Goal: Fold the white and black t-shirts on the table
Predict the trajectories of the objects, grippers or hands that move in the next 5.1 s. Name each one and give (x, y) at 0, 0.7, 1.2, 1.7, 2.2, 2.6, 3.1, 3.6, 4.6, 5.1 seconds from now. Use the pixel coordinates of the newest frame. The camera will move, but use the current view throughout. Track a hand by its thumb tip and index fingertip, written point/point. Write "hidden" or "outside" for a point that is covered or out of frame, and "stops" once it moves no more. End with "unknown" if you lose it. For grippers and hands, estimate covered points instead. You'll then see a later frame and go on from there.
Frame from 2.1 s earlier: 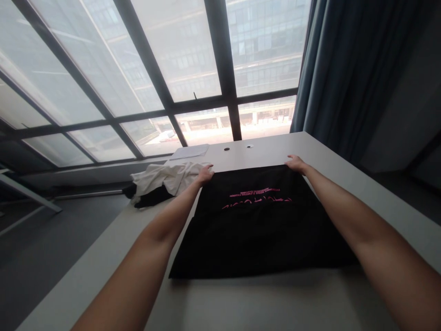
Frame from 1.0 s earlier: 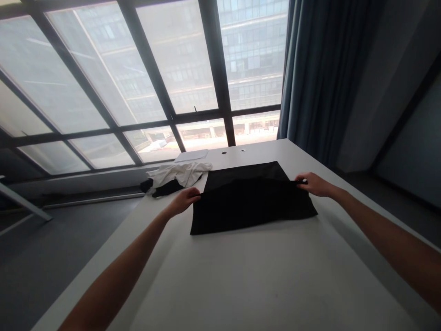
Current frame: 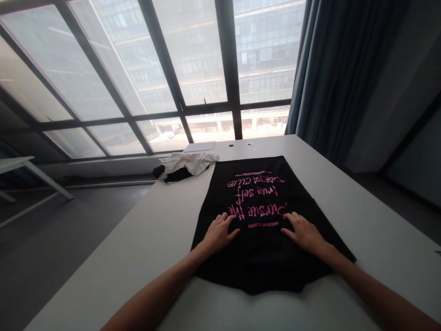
left hand: (239, 230)/(237, 219) (155, 222)/(153, 214) (227, 214)/(229, 203) (226, 218)/(229, 205) (226, 218)/(229, 205) (237, 250)/(244, 242) (233, 278)/(241, 277) (245, 222)/(252, 217) (248, 189)/(249, 180) (246, 188)/(247, 181)
right hand: (284, 228)/(283, 221) (380, 220)/(379, 215) (316, 209)/(318, 200) (351, 206)/(359, 207) (359, 202)/(363, 201) (321, 229)/(319, 227) (312, 274)/(304, 276) (287, 219)/(278, 216) (255, 179)/(250, 181) (273, 166)/(264, 168)

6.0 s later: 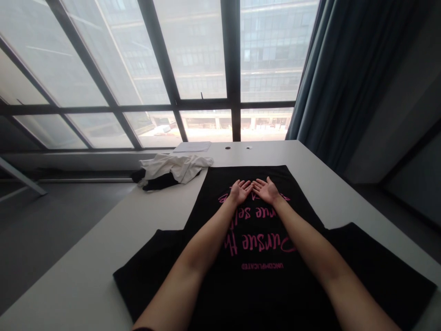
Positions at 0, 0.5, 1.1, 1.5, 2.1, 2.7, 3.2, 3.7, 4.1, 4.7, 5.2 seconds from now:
black t-shirt with pink lettering: (258, 250) (256, 248) (255, 249) (257, 249) (256, 246) (255, 251) (255, 255) (260, 264) (261, 258) stops
left hand: (239, 179)/(245, 177) (234, 170)/(239, 168) (234, 165)/(239, 164) (204, 164)/(209, 161) (199, 173)/(204, 169) (205, 202)/(212, 197) (218, 225)/(226, 219) (208, 252)/(213, 247) (171, 244)/(174, 236) (139, 252)/(134, 258) (178, 263)/(183, 239)
right hand: (269, 176)/(260, 176) (262, 166)/(256, 166) (260, 163)/(253, 163) (302, 161)/(295, 159) (289, 173)/(283, 169) (303, 201)/(294, 197) (299, 225)/(290, 219) (295, 247)/(292, 232) (297, 251)/(293, 234) stops

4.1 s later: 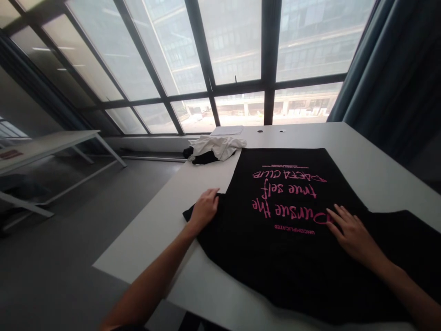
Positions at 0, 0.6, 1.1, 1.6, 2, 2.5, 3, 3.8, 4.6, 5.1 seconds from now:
black t-shirt with pink lettering: (291, 221) (292, 221) (292, 222) (292, 221) (292, 221) (292, 222) (293, 223) (283, 214) (282, 216) (283, 219)
left hand: (219, 198)/(220, 193) (197, 200)/(193, 204) (223, 213)/(225, 198) (208, 205)/(208, 194) (205, 205)/(201, 205) (199, 203)/(198, 195) (224, 211)/(225, 196) (304, 224)/(312, 211) (303, 223)/(310, 212) (305, 233)/(312, 218)
right hand: (328, 224)/(325, 210) (329, 225)/(328, 211) (329, 226)/(327, 211) (329, 225)/(327, 211) (329, 225)/(327, 211) (329, 226)/(326, 211) (329, 222)/(326, 209) (352, 216)/(353, 203) (378, 282)/(373, 250) (329, 262)/(329, 237)

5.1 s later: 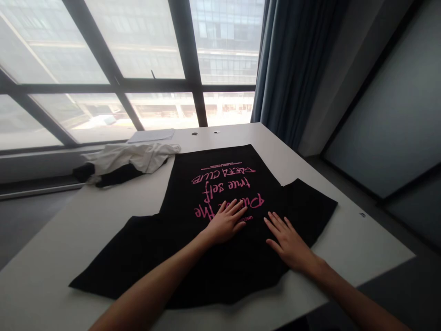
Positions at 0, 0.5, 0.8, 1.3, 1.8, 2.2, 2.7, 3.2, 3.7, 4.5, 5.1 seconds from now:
left hand: (246, 224)/(249, 208) (242, 218)/(243, 203) (241, 217)/(243, 203) (241, 218)/(244, 203) (241, 218)/(244, 203) (241, 218)/(244, 203) (240, 212)/(240, 198) (240, 216)/(240, 201) stops
right hand: (266, 239)/(262, 218) (248, 204)/(248, 190) (247, 207)/(248, 194) (247, 208)/(247, 195) unknown

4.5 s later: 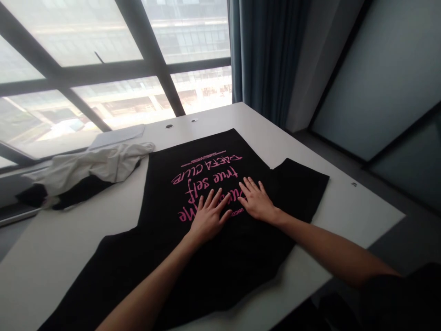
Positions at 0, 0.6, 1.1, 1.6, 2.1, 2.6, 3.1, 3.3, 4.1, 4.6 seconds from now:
right hand: (238, 197)/(239, 182) (244, 192)/(248, 177) (264, 195)/(263, 178) (248, 200)/(247, 183) (256, 193)/(254, 178) (307, 172)/(311, 166) (310, 173)/(314, 171) (305, 167)/(309, 166) (274, 187)/(269, 183) (273, 167)/(268, 167)

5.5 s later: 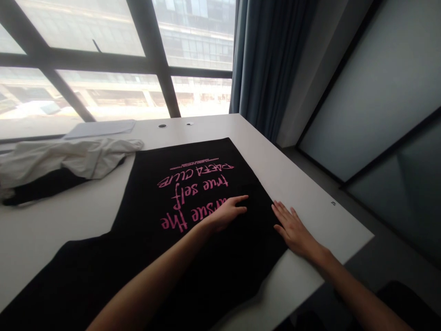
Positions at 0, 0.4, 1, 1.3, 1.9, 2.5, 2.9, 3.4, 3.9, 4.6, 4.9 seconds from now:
black t-shirt with pink lettering: (200, 223) (200, 225) (201, 225) (201, 225) (201, 224) (200, 227) (201, 228) (200, 226) (202, 225) (204, 225) (209, 226)
left hand: (247, 211)/(252, 197) (244, 210)/(249, 196) (254, 222)/(258, 207) (253, 224)/(257, 207) (253, 220)/(257, 206) (251, 216)/(253, 205) (245, 208)/(250, 203) (246, 190)/(243, 183) (247, 189)/(251, 180) (257, 204)/(257, 191) (260, 207)/(255, 189)
right hand: (274, 227)/(271, 206) (268, 188)/(263, 179) (257, 186)/(256, 176) (260, 182)/(256, 172) (259, 184)/(255, 184) (262, 182)/(259, 176) (263, 180)/(260, 178) (261, 184)/(257, 183) (260, 182)/(256, 178) (256, 188)/(251, 179) (256, 189)/(250, 179)

